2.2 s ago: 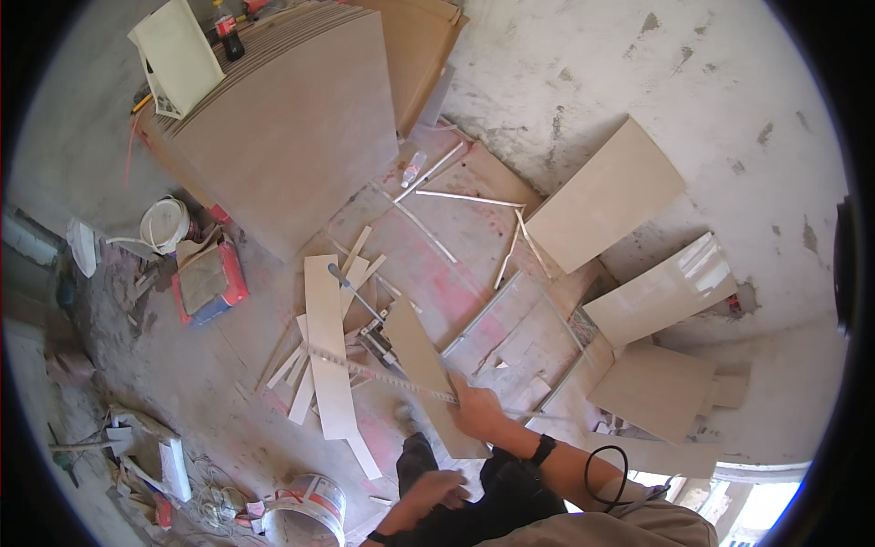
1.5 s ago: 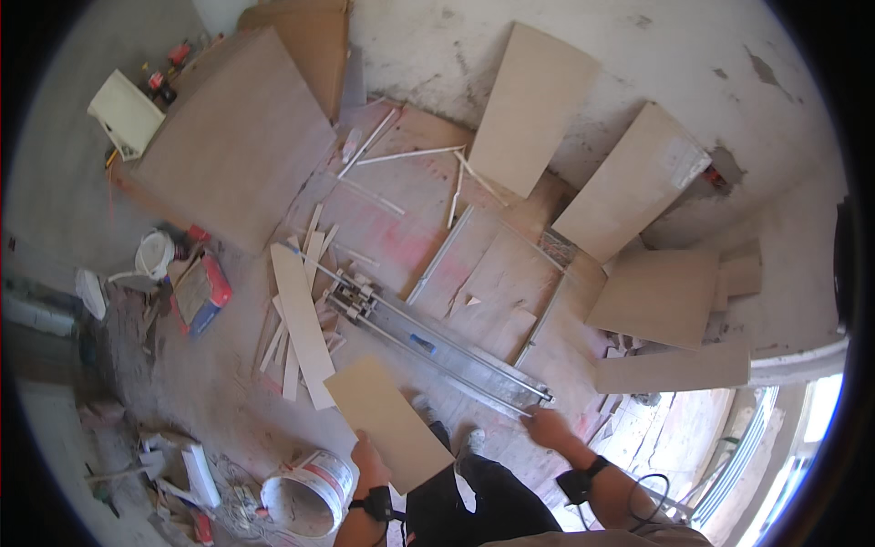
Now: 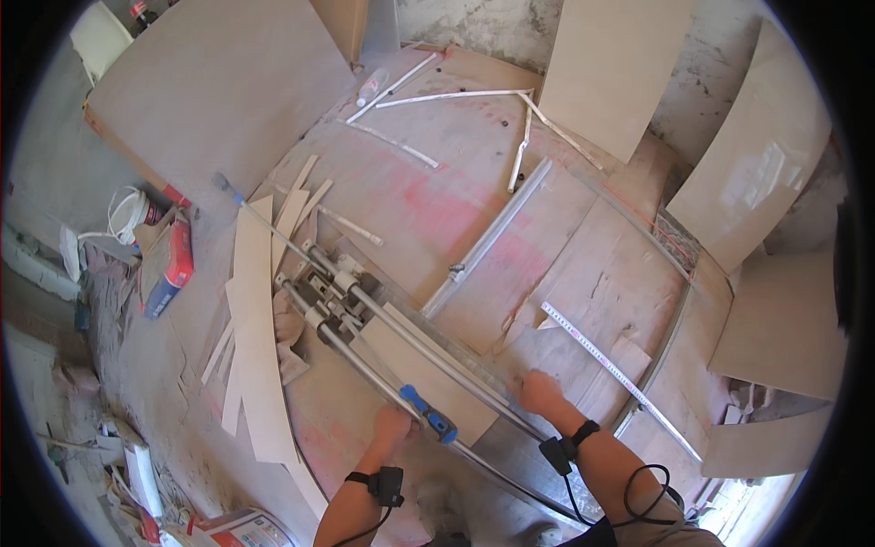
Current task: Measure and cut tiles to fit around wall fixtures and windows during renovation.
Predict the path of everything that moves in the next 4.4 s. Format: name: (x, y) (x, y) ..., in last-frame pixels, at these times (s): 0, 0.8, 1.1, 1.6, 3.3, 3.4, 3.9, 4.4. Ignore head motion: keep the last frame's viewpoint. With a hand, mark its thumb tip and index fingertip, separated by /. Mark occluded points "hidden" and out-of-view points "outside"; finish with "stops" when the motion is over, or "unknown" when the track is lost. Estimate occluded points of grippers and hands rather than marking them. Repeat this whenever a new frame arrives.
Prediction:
small rectangular beige tile: (427, 372) (424, 359) (423, 353) stops
white measuring tape strip: (626, 382) (626, 382) (626, 382) (626, 382) (625, 379) (624, 373) (641, 350) (569, 318)
left hand: (410, 396)/(416, 408) (406, 393)/(398, 390) (403, 386)/(386, 377) (409, 388)/(386, 369) (404, 393)/(386, 376) (404, 394)/(389, 377) (401, 397)/(390, 384) (417, 404)/(404, 388)
right hand: (511, 381)/(519, 380) (511, 392)/(504, 376) (504, 385)/(497, 369) (500, 384)/(493, 365) (580, 340)/(586, 335) (596, 348)/(603, 335) (584, 359)/(580, 360) (542, 356)/(538, 361)

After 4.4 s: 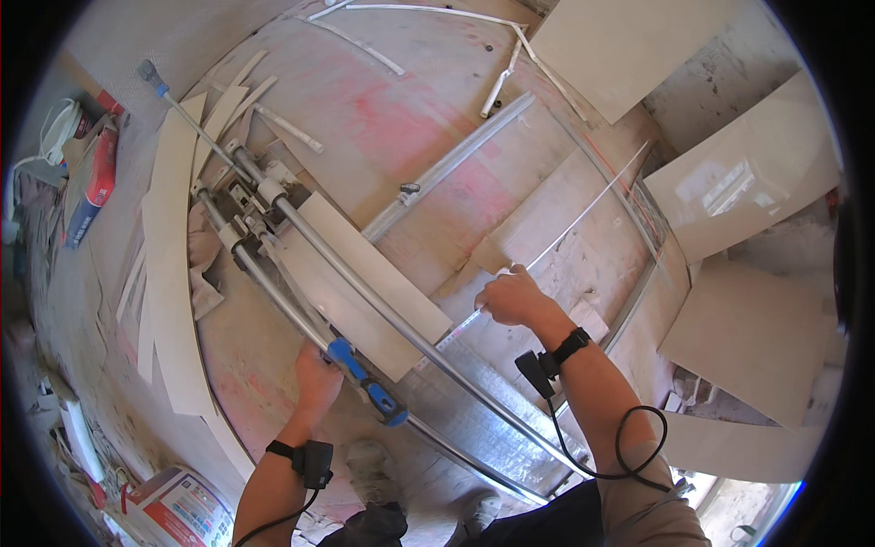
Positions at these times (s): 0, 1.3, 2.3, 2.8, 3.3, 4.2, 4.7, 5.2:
white measuring tape strip: (528, 267) (525, 262) (529, 262) (530, 262) (532, 261) (531, 264) (527, 259) (573, 273)
left hand: (347, 347)/(332, 327) (337, 343)/(329, 328) (401, 377)/(384, 334) stops
right hand: (494, 306)/(488, 310) (488, 303)/(483, 309) (486, 305)/(479, 310) (487, 306)/(481, 312) (489, 307)/(486, 312) (487, 307)/(482, 311) (485, 304)/(477, 309) (534, 298)/(526, 295)

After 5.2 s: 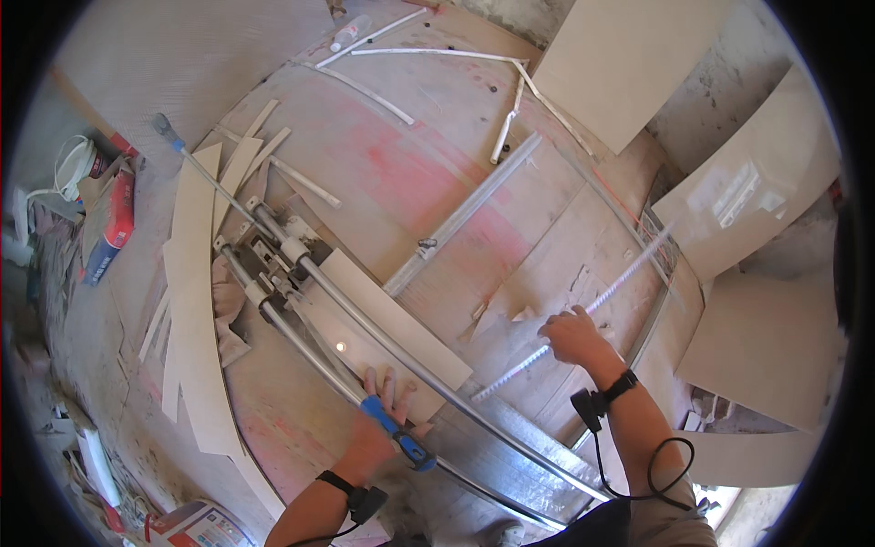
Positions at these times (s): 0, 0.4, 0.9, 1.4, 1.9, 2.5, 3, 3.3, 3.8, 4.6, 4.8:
tile cutter sliding scorer handle with blue grip: (399, 433) (399, 433) (402, 432) (482, 473) (548, 505) (550, 499) (401, 392) (418, 432) hidden hidden hidden
tile cutter breaker lever with blue-grey grip: (168, 133) (168, 133) (168, 133) (168, 133) (168, 133) (168, 133) (168, 133) (168, 133) (168, 133) (258, 270) (233, 93)
left hand: (430, 422)/(411, 382) (433, 425)/(414, 384) (396, 435)/(365, 401) (306, 540)/(304, 534) outside outside outside outside (331, 525)/(340, 522) outside (309, 527)/(315, 525)
right hand: (551, 339)/(543, 336) (428, 331)/(424, 318) (388, 385)/(392, 345) (465, 445)/(461, 422) (531, 492)/(525, 466) (530, 487)/(524, 463) (393, 367)/(382, 335) (411, 393)/(404, 361) (527, 417)/(536, 401) (273, 246)/(278, 249) (236, 173)/(250, 154)

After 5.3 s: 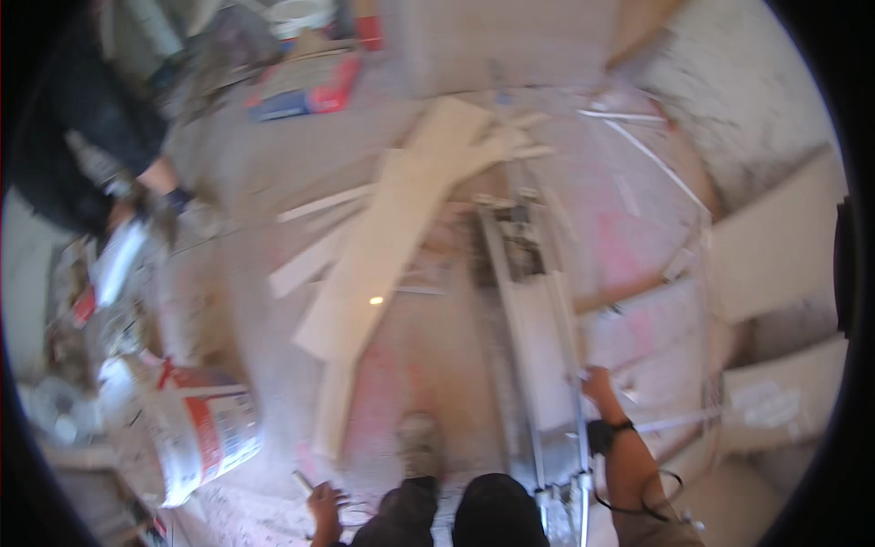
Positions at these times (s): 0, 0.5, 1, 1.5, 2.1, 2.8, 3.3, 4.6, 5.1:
small rectangular beige tile: (547, 349) (627, 387) (594, 370) (364, 424) outside hidden hidden hidden hidden
white measuring tape strip: (656, 423) (656, 423) (656, 423) (649, 457) (649, 531) hidden outside outside hidden
left hand: (327, 483)/(331, 480) (306, 501)/(305, 498) (523, 434)/(508, 391) (341, 428)/(346, 440) unknown
right hand: (569, 374)/(581, 373) (638, 404)/(637, 408) (590, 427)/(580, 415) (618, 458)/(616, 459) outside unknown

